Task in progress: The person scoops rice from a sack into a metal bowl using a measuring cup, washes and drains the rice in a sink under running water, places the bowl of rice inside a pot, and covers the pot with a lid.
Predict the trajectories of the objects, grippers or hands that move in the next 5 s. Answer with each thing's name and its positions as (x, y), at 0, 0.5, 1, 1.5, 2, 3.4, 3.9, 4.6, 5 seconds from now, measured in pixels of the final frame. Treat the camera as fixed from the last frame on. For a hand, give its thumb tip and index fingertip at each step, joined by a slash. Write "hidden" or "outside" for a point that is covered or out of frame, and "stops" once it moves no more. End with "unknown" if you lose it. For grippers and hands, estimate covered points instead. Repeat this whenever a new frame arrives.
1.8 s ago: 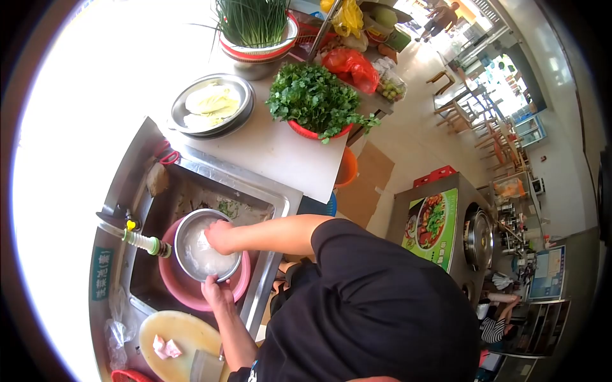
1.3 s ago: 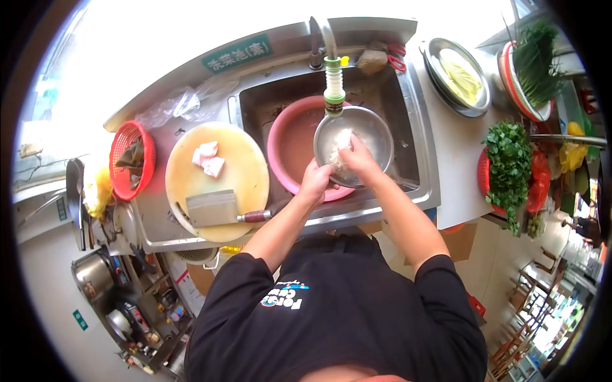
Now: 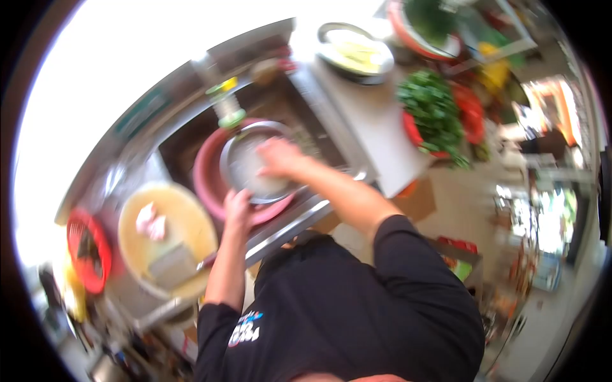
metal bowl of rice: (260, 162) (290, 156) (313, 153) (296, 156) (303, 151) (311, 149) (308, 145) (309, 160) (311, 163)
left hand: (267, 180)/(266, 172) (271, 182)/(272, 171) (275, 181)/(274, 172) (278, 180)/(280, 170) (288, 176)/(287, 167) (296, 173)/(294, 164) (293, 170)/(291, 162) (299, 182)/(296, 173) (301, 186)/(297, 176)
right hand: (283, 163)/(282, 140) (275, 180)/(273, 168) (295, 174)/(296, 161) (286, 168)/(273, 155) (309, 176)/(300, 163) (313, 162)/(302, 148) (324, 153)/(320, 143) (336, 139)/(331, 139) (331, 143)/(325, 138)

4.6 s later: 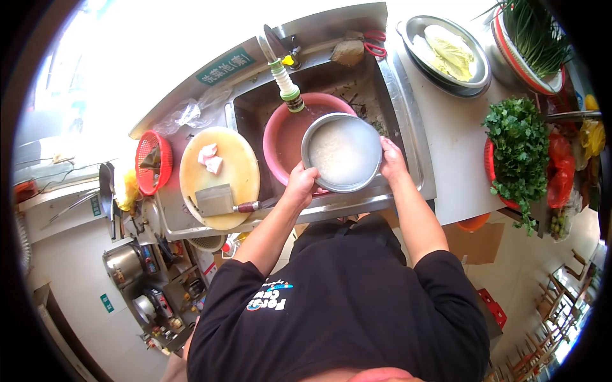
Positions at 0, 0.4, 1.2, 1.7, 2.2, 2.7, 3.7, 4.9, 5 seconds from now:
metal bowl of rice: (342, 153) (343, 156) (341, 158) (338, 158) (325, 157) (295, 144) (281, 146) (300, 139) (301, 138)
left hand: (320, 173)/(322, 163) (320, 176)/(322, 166) (322, 178)/(323, 167) (321, 177)/(322, 166) (309, 174)/(308, 166) (286, 170)/(287, 162) (273, 170)/(274, 161) (290, 163)/(292, 152) (291, 162)/(293, 152)
right hand: (382, 136)/(377, 136) (373, 140)/(370, 133) (369, 140)/(364, 133) (365, 138)/(361, 134) (354, 131)/(346, 133) (306, 57)/(296, 45) (305, 49)/(309, 45) (302, 142)/(297, 134) (301, 135)/(299, 128)

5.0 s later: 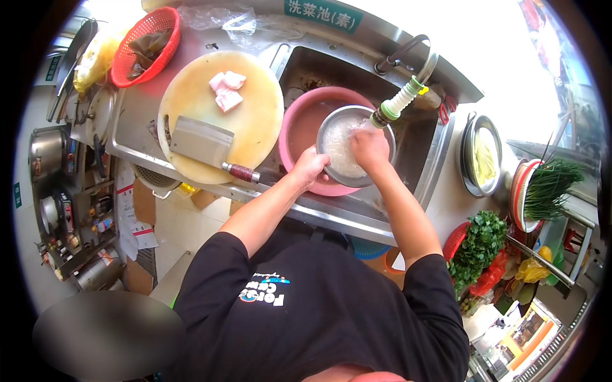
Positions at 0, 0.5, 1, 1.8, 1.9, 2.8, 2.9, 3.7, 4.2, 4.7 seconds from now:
metal bowl of rice: (355, 146) (358, 151) (352, 142) (348, 138) (348, 137) (353, 152) (355, 159) (372, 190) stops
left hand: (330, 161)/(334, 151) (332, 162)/(338, 153) (328, 158)/(333, 148) (325, 155)/(328, 145) (323, 154)/(326, 144) (327, 166)/(330, 156) (331, 172)/(335, 161) (353, 200)/(355, 190) stops
right hand: (353, 141)/(353, 131) (348, 150)/(347, 144) (360, 152)/(365, 146) (369, 140)/(367, 132) (381, 132)/(380, 127) (400, 142)/(393, 138) (396, 155)/(390, 150) (401, 182)/(396, 174) (397, 183)/(393, 174) (396, 180)/(392, 173)

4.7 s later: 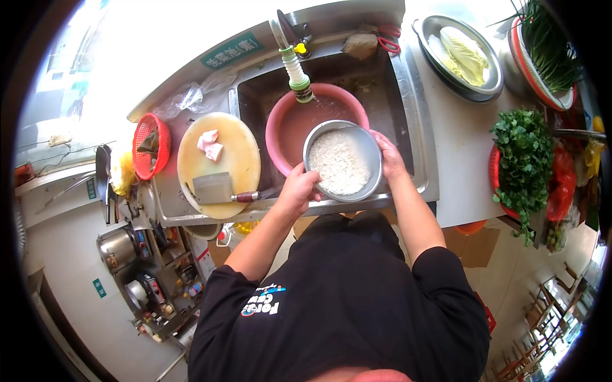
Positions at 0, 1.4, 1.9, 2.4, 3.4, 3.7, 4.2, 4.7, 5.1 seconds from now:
metal bowl of rice: (342, 161) (293, 140) (294, 138) (308, 130) (297, 135) (301, 138) (334, 144) (348, 153) (347, 157)
faucet lever handle: (305, 31) (302, 37) (291, 41) (291, 41) (304, 38) (306, 33) stops
left hand: (320, 177)/(323, 167) (283, 164)/(285, 155) (284, 162)/(287, 150) (299, 152)/(302, 142) (285, 160)/(289, 150) (289, 162)/(291, 151) (309, 165)/(313, 154) (323, 170)/(327, 161) (325, 173)/(328, 165)
right hand: (376, 135)/(369, 131) (310, 34)/(304, 31) (314, 68)/(308, 57) (313, 107)/(306, 101) (297, 39)/(298, 30) (325, 63)/(323, 61) (371, 120)/(364, 118) (380, 129)/(371, 126) (376, 130)/(368, 129)

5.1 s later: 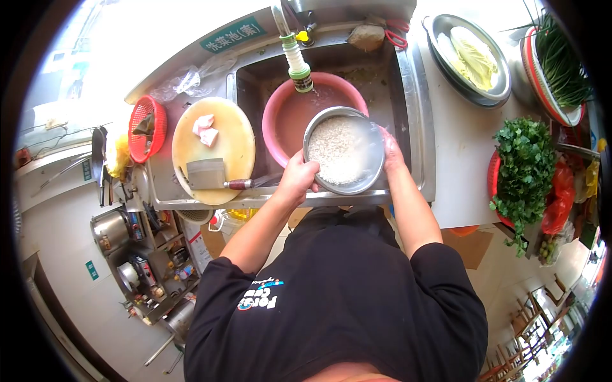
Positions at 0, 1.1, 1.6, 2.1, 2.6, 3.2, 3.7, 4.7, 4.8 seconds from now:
metal bowl of rice: (344, 151) (338, 149) (336, 147) (321, 135) (290, 119) (290, 126) (304, 115) (302, 118) (298, 118)
left hand: (319, 167)/(323, 158) (315, 161)/(319, 155) (313, 159)/(317, 153) (297, 160)/(301, 152) (278, 145)/(281, 135) (275, 151)/(279, 144) (288, 139)/(292, 130) (286, 139)/(289, 132) (285, 141)/(287, 133)
right hand: (376, 126)/(367, 124) (370, 125)/(365, 123) (366, 123)/(361, 122) (366, 90)/(364, 85) (324, 25)/(317, 20) (323, 34)/(317, 22) stops

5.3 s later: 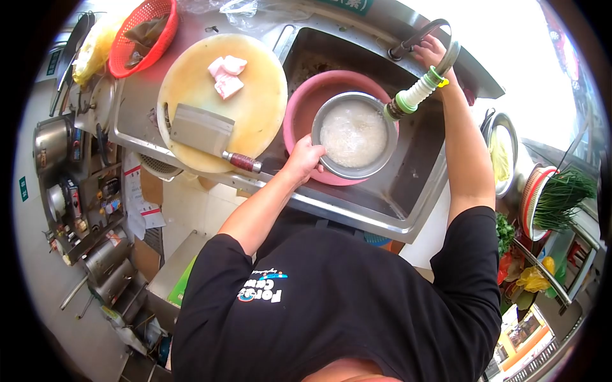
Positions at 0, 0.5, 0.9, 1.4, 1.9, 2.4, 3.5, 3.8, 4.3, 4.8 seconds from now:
metal bowl of rice: (355, 136) (353, 142) (359, 157) (369, 177) (387, 181) (386, 184) (384, 188) (368, 193) (241, 172) (159, 107)
left hand: (326, 149)/(330, 141) (326, 157)/(329, 149) (327, 172)/(330, 166) (343, 182)/(341, 184) (326, 194)/(325, 186) (302, 195)/(306, 187) (345, 215)/(340, 200) (337, 213)/(341, 207) (218, 202)/(226, 194) (149, 134)/(157, 127)
right hand: (418, 48)/(421, 36) (403, 131)/(397, 125) (408, 158)/(396, 150) (400, 181)/(392, 171) (411, 197)/(408, 187) (409, 205)/(408, 194) (414, 200)/(412, 187) (403, 197)/(398, 182) (367, 169)/(358, 153) (354, 174)/(367, 153)

